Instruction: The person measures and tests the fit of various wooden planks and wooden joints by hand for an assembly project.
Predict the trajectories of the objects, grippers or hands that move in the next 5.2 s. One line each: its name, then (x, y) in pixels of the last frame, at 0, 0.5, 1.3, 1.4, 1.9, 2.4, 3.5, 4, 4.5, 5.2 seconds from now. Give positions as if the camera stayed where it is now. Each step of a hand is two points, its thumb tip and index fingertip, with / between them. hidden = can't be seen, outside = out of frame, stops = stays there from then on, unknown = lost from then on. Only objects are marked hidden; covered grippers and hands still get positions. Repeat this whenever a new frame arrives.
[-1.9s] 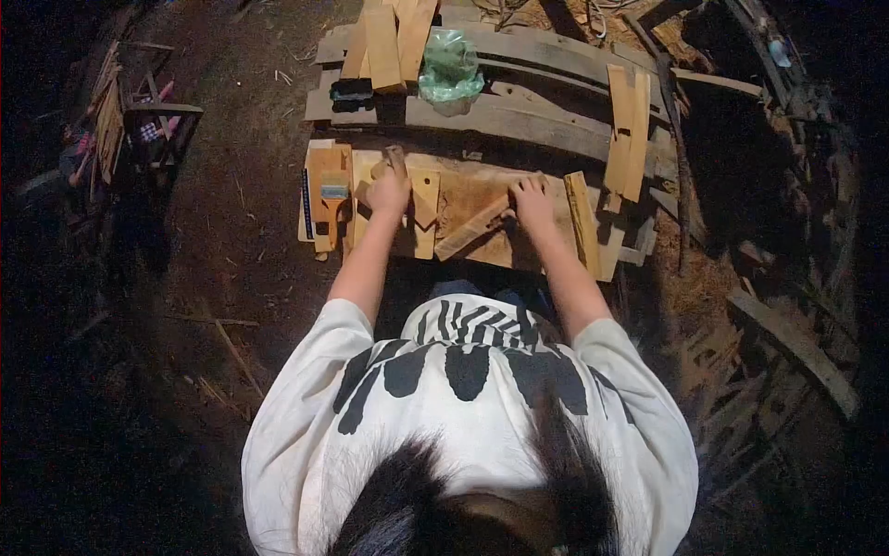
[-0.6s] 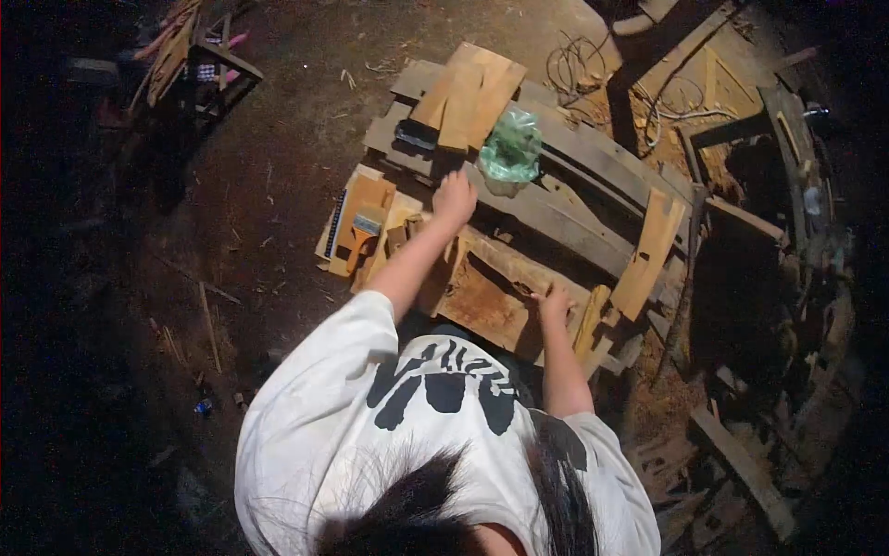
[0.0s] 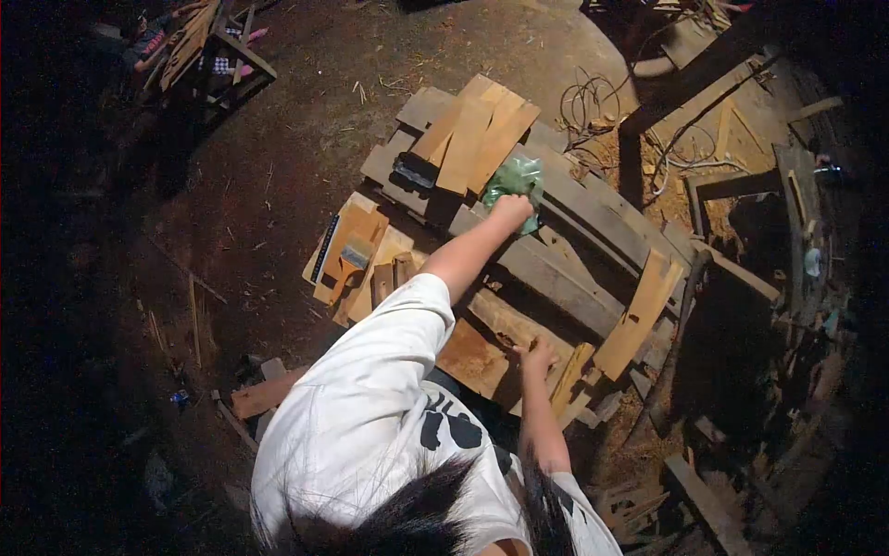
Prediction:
small metal nail: hidden hidden hidden hidden (488, 359) (504, 419) (510, 433) (519, 435) (510, 411) (489, 328)
left hand: (519, 212)/(519, 214) (513, 206)/(510, 205) (514, 205)/(513, 200) (516, 221)/(515, 218) (489, 359)/(489, 357) (506, 418)/(505, 415) (509, 434)/(511, 427) (517, 442)/(515, 433) (514, 408)/(510, 405) (489, 330)/(488, 324)
right hand: (514, 349)/(535, 340) (516, 351)/(535, 339) (514, 349)/(534, 337) (514, 348)/(535, 337) (516, 350)/(538, 344) (505, 425)/(505, 421) (512, 441)/(515, 434) (523, 441)/(525, 439) (559, 425)/(558, 423) (537, 411)/(560, 405)

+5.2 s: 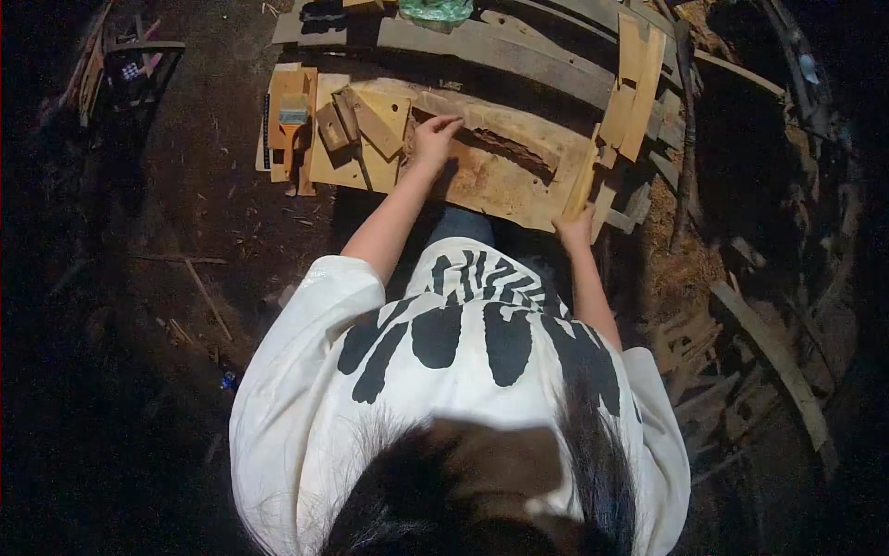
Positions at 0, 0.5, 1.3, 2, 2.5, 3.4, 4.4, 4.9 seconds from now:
long yellow wooden block: (581, 181) (563, 200) (510, 170) (504, 165) (507, 161) (557, 197) (594, 229) (569, 213)
small metal nail: (460, 122) (486, 135) (476, 132) (475, 131) (474, 130) hidden hidden hidden
left hand: (461, 123)/(458, 119) (482, 140)/(483, 133) (483, 138)/(481, 131) (479, 137)/(480, 132) (480, 137)/(478, 131) (470, 137)/(462, 100) (483, 143)/(477, 136) (487, 146)/(479, 136)
right hand: (559, 217)/(582, 205) (549, 240)/(555, 229) (521, 220)/(534, 198) (519, 216)/(527, 194) (520, 209)/(532, 184) (558, 245)/(577, 201) (586, 236)/(594, 228) (582, 215)/(574, 202)

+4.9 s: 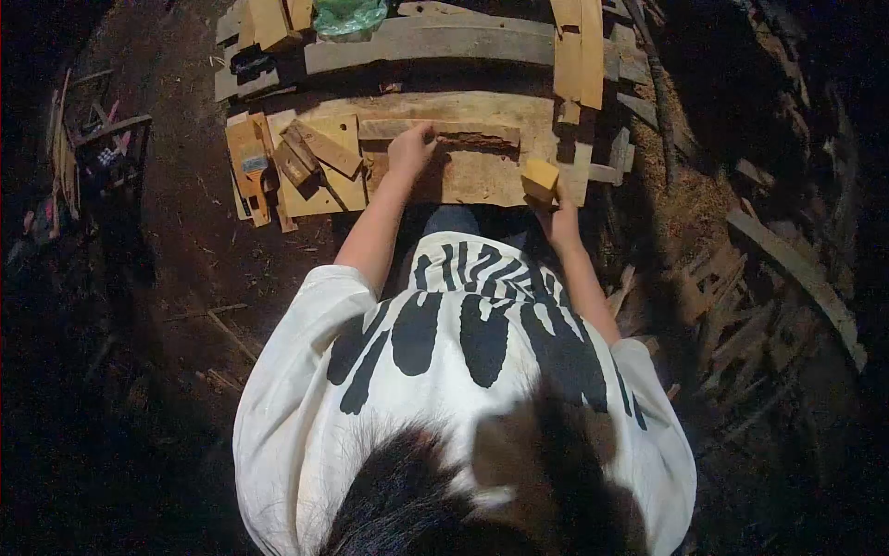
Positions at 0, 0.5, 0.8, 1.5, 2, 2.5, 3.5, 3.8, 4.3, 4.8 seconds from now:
long yellow wooden block: (540, 185) (565, 182) (548, 182) (532, 189) (502, 174) (499, 170) (544, 171) (538, 174) (532, 187) (530, 190)
small metal nail: hidden hidden hidden (462, 155) (485, 180) (482, 183) (450, 165) (441, 160) stops
left hand: (440, 139)/(430, 131) (441, 151)/(450, 136) (450, 155)/(454, 142) (457, 160)/(460, 158) (479, 184)/(479, 175) (474, 184)/(474, 177) (448, 174)/(454, 171) (465, 175)/(467, 173) (456, 176)/(445, 166) (445, 174)/(432, 170)
right hand: (552, 184)/(542, 172) (554, 186)/(563, 182) (538, 191)/(546, 183) (527, 192)/(530, 181) (506, 164)/(487, 168) (500, 157)/(488, 160) (547, 154)/(536, 157) (533, 166)/(534, 165) (524, 178)/(524, 173) (520, 181)/(522, 175)

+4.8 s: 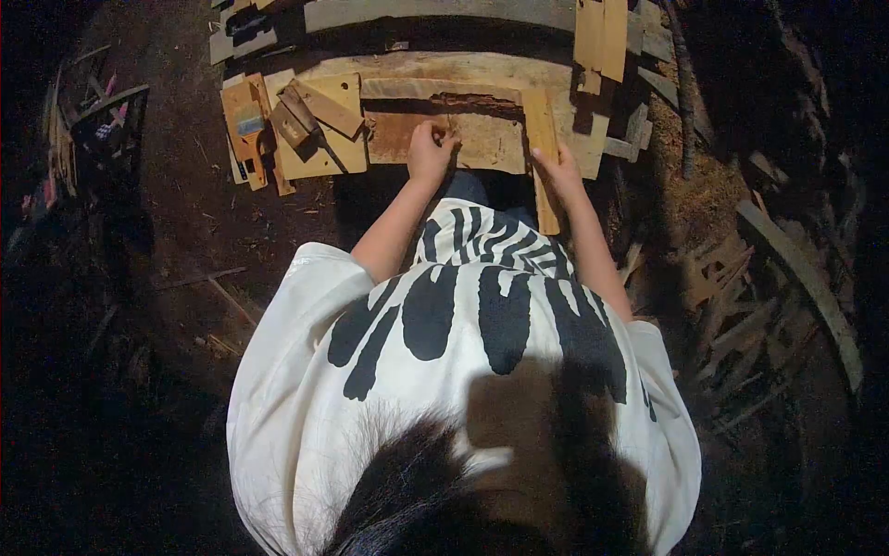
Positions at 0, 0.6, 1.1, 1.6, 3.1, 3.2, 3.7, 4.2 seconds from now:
long yellow wooden block: (545, 158) (538, 158) (544, 163) (529, 142) (495, 132) (501, 130) (505, 131) (497, 125)
small metal nail: (450, 125) hidden hidden (463, 101) (455, 96) (459, 97) hidden hidden
left hand: (454, 137)/(439, 132) (450, 140)/(444, 128) (427, 125)/(423, 119) (462, 110)/(460, 100) (457, 105)/(453, 95) (455, 104)/(452, 94) (457, 104)/(446, 79) (456, 102)/(445, 78)
right hand: (535, 148)/(537, 142) (526, 157)/(534, 145) (533, 189)/(537, 172) (523, 177)/(531, 159) (514, 170)/(522, 146) (514, 170)/(520, 143) (519, 171)/(530, 148) (517, 165)/(524, 140)

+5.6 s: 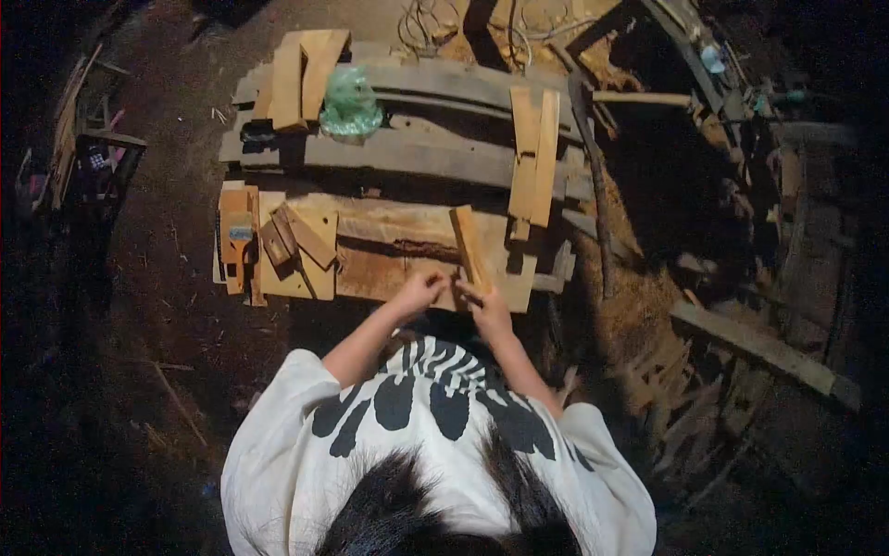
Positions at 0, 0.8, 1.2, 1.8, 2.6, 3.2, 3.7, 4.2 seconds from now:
long yellow wooden block: (471, 253) (443, 244) (449, 246) (481, 265) (447, 271) (437, 272) stops
small metal nail: hidden (437, 292) (428, 274) (417, 249) (417, 240) (411, 242) (414, 241) hidden
left hand: (448, 282)/(446, 285) (434, 295)/(433, 301) (423, 281)/(423, 277) (413, 255)/(413, 249) (414, 249)/(412, 242) stops
right hand: (471, 302)/(462, 284) (442, 294)/(442, 288) (445, 295)/(444, 279) (479, 303)/(501, 270) (460, 312)/(471, 280) (459, 310)/(461, 280) stops

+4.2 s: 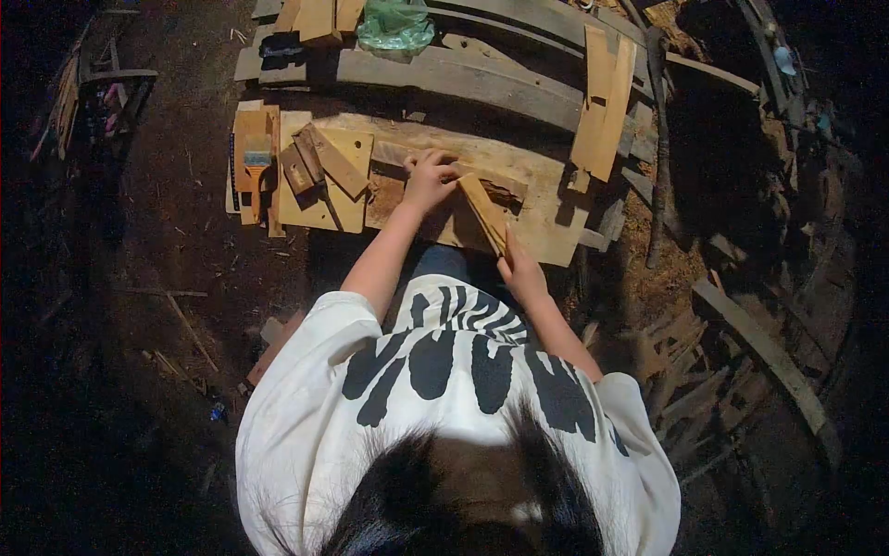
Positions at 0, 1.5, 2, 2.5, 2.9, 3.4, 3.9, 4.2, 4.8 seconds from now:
long yellow wooden block: (485, 215) (533, 209) (571, 232) (559, 239) (546, 228) (532, 224) (531, 223) (529, 221) (519, 221)
left hand: (457, 183)/(455, 175) (459, 184)/(456, 178) (469, 230)/(482, 217) (486, 231)/(492, 222) (474, 197)/(475, 190) (477, 189)/(473, 179) (469, 193)/(477, 176) (467, 192)/(474, 178) (469, 190)/(473, 170)
right hand: (503, 262)/(515, 226) (523, 254)/(543, 225) (558, 268)/(582, 247) (549, 272)/(570, 252) (536, 268)/(557, 247) (527, 264)/(550, 240) (526, 262)/(549, 238) (524, 260)/(547, 235) (519, 262)/(540, 237)

